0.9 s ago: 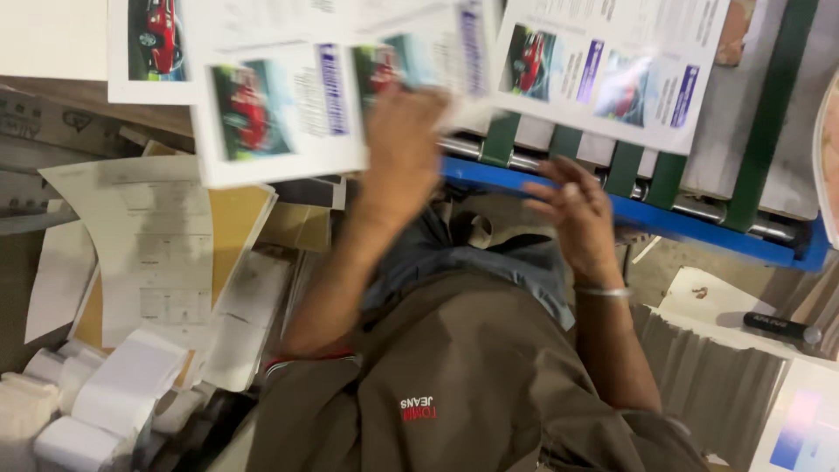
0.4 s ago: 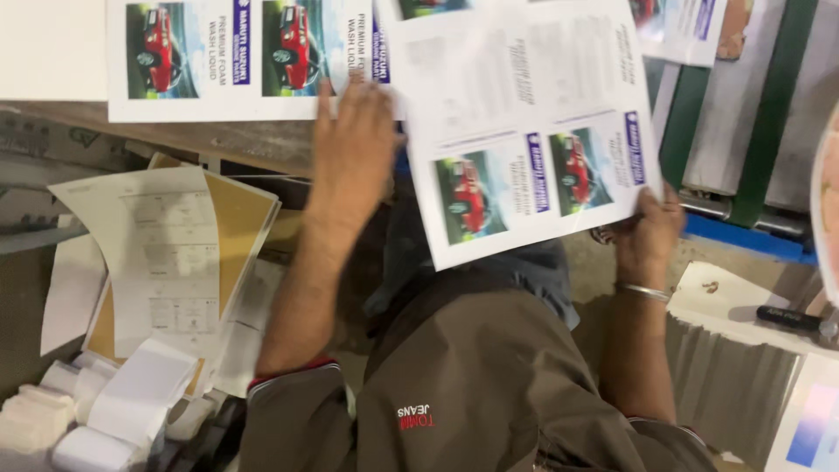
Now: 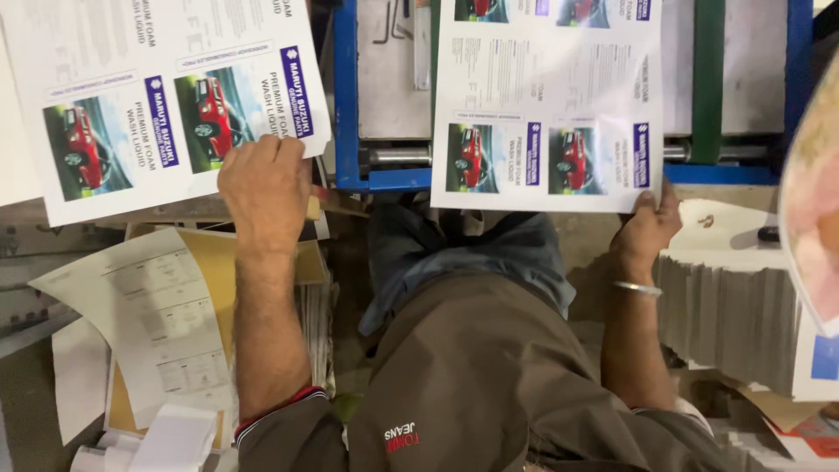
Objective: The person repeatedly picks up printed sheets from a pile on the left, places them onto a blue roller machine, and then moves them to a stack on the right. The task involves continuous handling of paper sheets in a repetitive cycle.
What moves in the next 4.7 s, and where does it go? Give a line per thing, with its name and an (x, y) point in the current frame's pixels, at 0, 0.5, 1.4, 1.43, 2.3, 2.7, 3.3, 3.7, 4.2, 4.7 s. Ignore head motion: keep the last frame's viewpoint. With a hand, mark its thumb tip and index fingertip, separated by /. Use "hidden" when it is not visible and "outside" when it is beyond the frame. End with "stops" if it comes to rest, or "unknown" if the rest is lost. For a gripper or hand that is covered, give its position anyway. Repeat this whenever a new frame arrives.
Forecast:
printed car label sheet: (548, 76) (529, 85) (564, 14) (564, 14) hidden hidden hidden hidden hidden hidden
printed car label sheet: (164, 59) (171, 49) (347, 89) (366, 76) (542, 115) (546, 71) (551, 28) (551, 28) hidden hidden
printed car label sheet: hidden hidden (103, 88) (103, 88) (174, 26) (188, 27) (283, 81) (482, 69) (555, 98) (537, 90)
printed car label sheet: hidden hidden hidden hidden hidden hidden (75, 80) (75, 80) (146, 29) (157, 25)
left hand: (302, 157)/(299, 155) (304, 160)/(298, 141) (508, 237)/(510, 217) (517, 265)/(522, 239) (305, 152)/(303, 144) (290, 141)/(280, 127) (453, 191)/(441, 165) (307, 174)/(300, 123) (253, 135)/(243, 130) (295, 145)/(279, 143)
right hand: (647, 192)/(657, 169) (633, 191)/(639, 169) (502, 168)/(495, 154) (518, 164)/(512, 150) (617, 226)/(618, 212) (616, 176)/(618, 164) (484, 176)/(467, 146) (620, 140)/(629, 116) (629, 213)/(638, 195) (598, 203)/(602, 188)

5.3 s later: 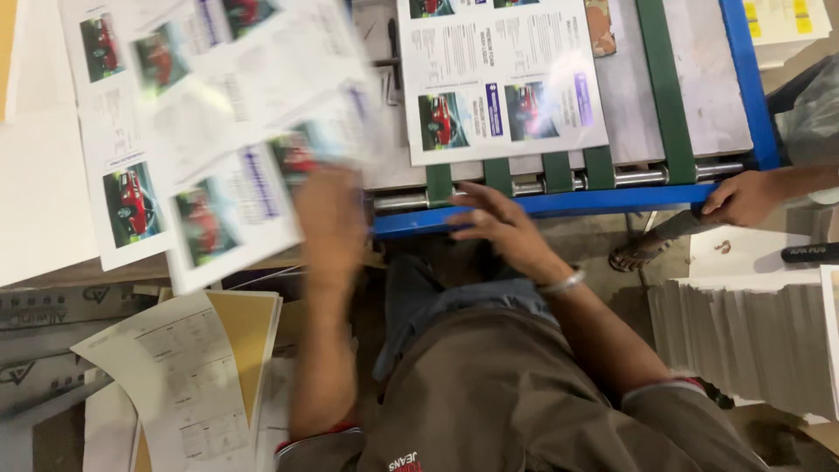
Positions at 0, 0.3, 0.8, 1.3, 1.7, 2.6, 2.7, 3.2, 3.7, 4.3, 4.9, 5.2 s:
printed car label sheet: (243, 111) (328, 85) (414, 83) (530, 125) (505, 90) (579, 23) hidden hidden hidden hidden hidden hidden
printed car label sheet: (115, 125) (115, 125) (115, 125) (196, 99) (193, 106) (468, 81) (498, 80) (520, 142) (509, 99) (491, 51) hidden hidden
printed car label sheet: hidden hidden hidden hidden hidden (188, 114) (188, 114) (185, 103) (190, 114) (143, 172) (477, 101) (524, 106)
printed car label sheet: hidden hidden hidden hidden hidden hidden hidden hidden hidden (278, 130) (186, 123) (189, 113)
left hand: (352, 189)/(354, 177) (544, 269)/(548, 240) (635, 413)/(619, 370) (308, 201)/(303, 183) (315, 215)/(309, 203) (360, 201)/(346, 173) (305, 188)/(301, 167) (310, 208)/(299, 189) (307, 201)/(293, 201) (255, 167)/(260, 165) (291, 211)/(289, 195) (265, 197)/(260, 202)
right hand: (479, 212)/(465, 188) (455, 145)/(444, 138) (539, 136)/(542, 123) (618, 210)/(622, 194) (593, 163)/(594, 153) (585, 161)/(589, 145) (611, 161)/(617, 143) (619, 243)/(624, 229) (605, 183)/(602, 172) (533, 184)/(522, 170) (603, 162)/(606, 145) (621, 194)/(626, 178)

